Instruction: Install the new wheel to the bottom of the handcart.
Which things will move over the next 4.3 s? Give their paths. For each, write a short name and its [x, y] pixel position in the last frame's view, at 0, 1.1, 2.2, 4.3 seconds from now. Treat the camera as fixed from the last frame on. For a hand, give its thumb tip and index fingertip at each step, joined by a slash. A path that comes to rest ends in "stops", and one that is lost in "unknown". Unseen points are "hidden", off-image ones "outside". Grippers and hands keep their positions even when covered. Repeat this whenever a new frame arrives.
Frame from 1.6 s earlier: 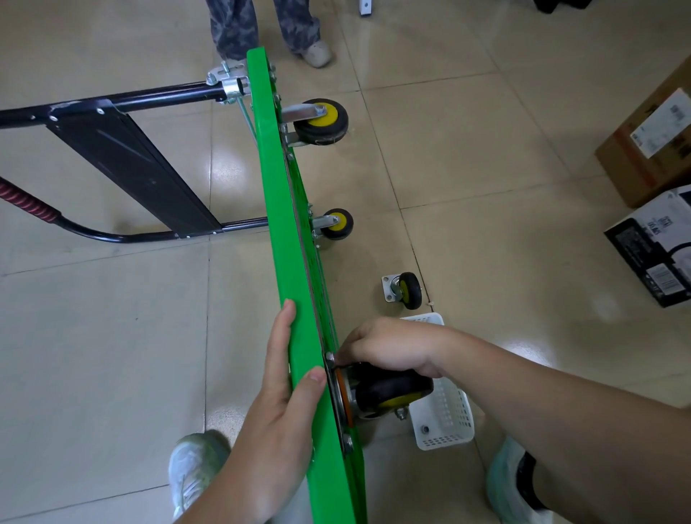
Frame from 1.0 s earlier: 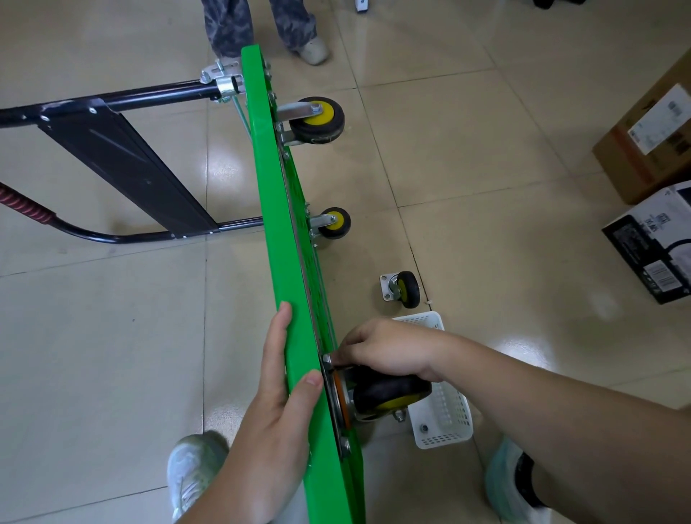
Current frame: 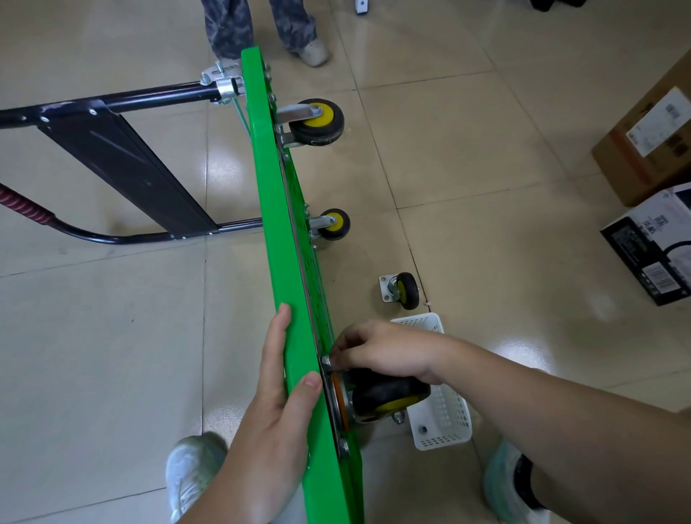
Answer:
small metal nut: [333, 359] [332, 358] [333, 357] [348, 371]
right hand: [324, 360]/[329, 363] [322, 358]/[327, 362] [322, 356]/[328, 369] [420, 406]/[423, 405]

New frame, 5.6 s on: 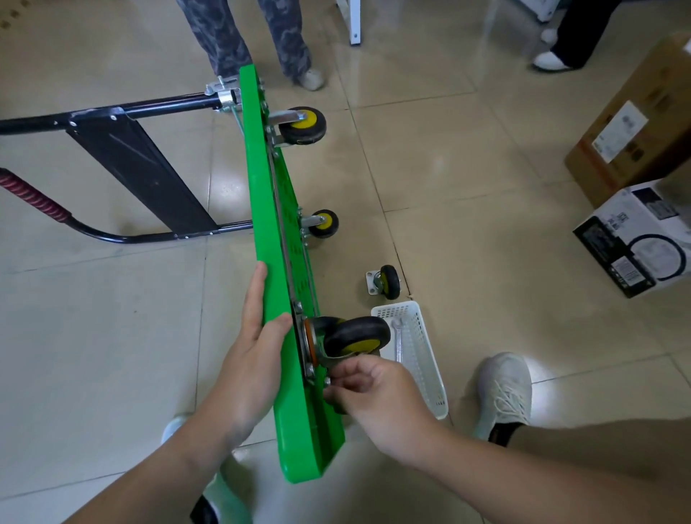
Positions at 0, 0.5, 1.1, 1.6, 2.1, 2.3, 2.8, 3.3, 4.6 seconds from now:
right hand: [323, 397]/[327, 381] [314, 387]/[315, 376] [317, 387]/[316, 378] [314, 377]/[313, 378] [312, 370]/[309, 383] [314, 369]/[309, 378] [314, 369]/[309, 378] [312, 377]/[310, 376] [315, 379]/[312, 379]

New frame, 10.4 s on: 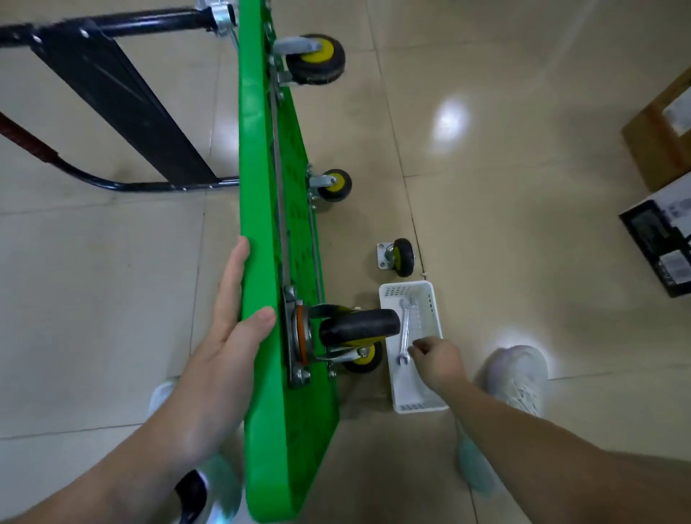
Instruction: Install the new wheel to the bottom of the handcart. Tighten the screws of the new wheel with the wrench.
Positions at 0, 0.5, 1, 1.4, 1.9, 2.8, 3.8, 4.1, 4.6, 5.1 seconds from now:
silver open-end wrench: [405, 330] [406, 329] [401, 338] [433, 289] [410, 252] [302, 269] [288, 244] [294, 226] [307, 220] [300, 242]
right hand: [413, 351]/[410, 359] [410, 343]/[409, 348] [402, 345]/[403, 351] [446, 293]/[444, 302] [427, 239]/[417, 235] [301, 265]/[286, 252] [274, 221]/[263, 207] [276, 198]/[270, 186] [296, 179]/[293, 191] [295, 244]/[283, 211]

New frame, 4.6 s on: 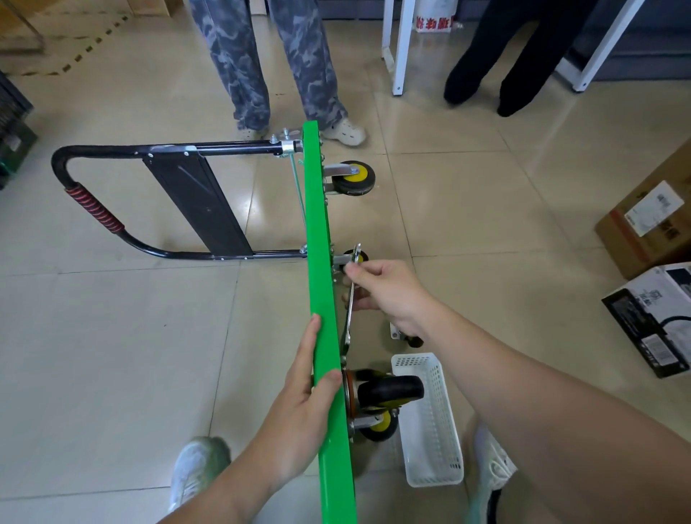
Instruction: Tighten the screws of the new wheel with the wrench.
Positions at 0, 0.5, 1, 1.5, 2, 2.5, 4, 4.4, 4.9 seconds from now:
silver open-end wrench: [351, 299] [363, 324] [357, 364] [351, 323] [350, 306] [357, 290] [348, 326] [341, 311] [342, 304]
left hand: [334, 364]/[319, 309] [336, 364]/[321, 311] [343, 361]/[323, 310] [340, 369]/[324, 310] [337, 371]/[323, 313] [335, 374]/[323, 315] [330, 390]/[327, 314] [335, 390]/[329, 315] [331, 381]/[324, 308]
right hand: [347, 269]/[342, 277] [360, 325]/[357, 303] [351, 373]/[346, 345] [343, 318]/[340, 299] [342, 288]/[339, 278] [357, 269]/[351, 261] [341, 333]/[338, 314] [330, 307]/[326, 285] [332, 287]/[333, 273]

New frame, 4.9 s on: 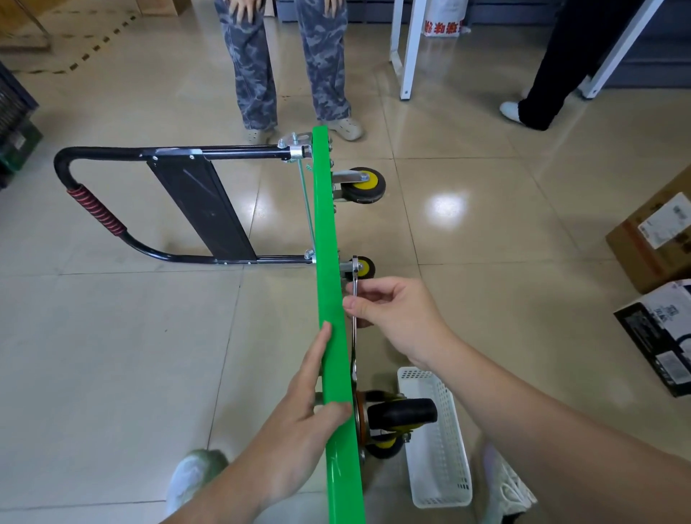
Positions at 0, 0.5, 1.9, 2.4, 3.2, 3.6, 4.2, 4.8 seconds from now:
silver open-end wrench: [354, 321] [353, 329] [370, 366] [369, 347] [357, 326] [355, 346] [375, 335] [365, 367]
right hand: [344, 303]/[345, 288] [346, 305]/[341, 302] [358, 382]/[362, 360] [360, 346]/[365, 324] [350, 307]/[349, 290] [349, 318]/[345, 323] [373, 337]/[373, 308] [356, 381]/[358, 355]

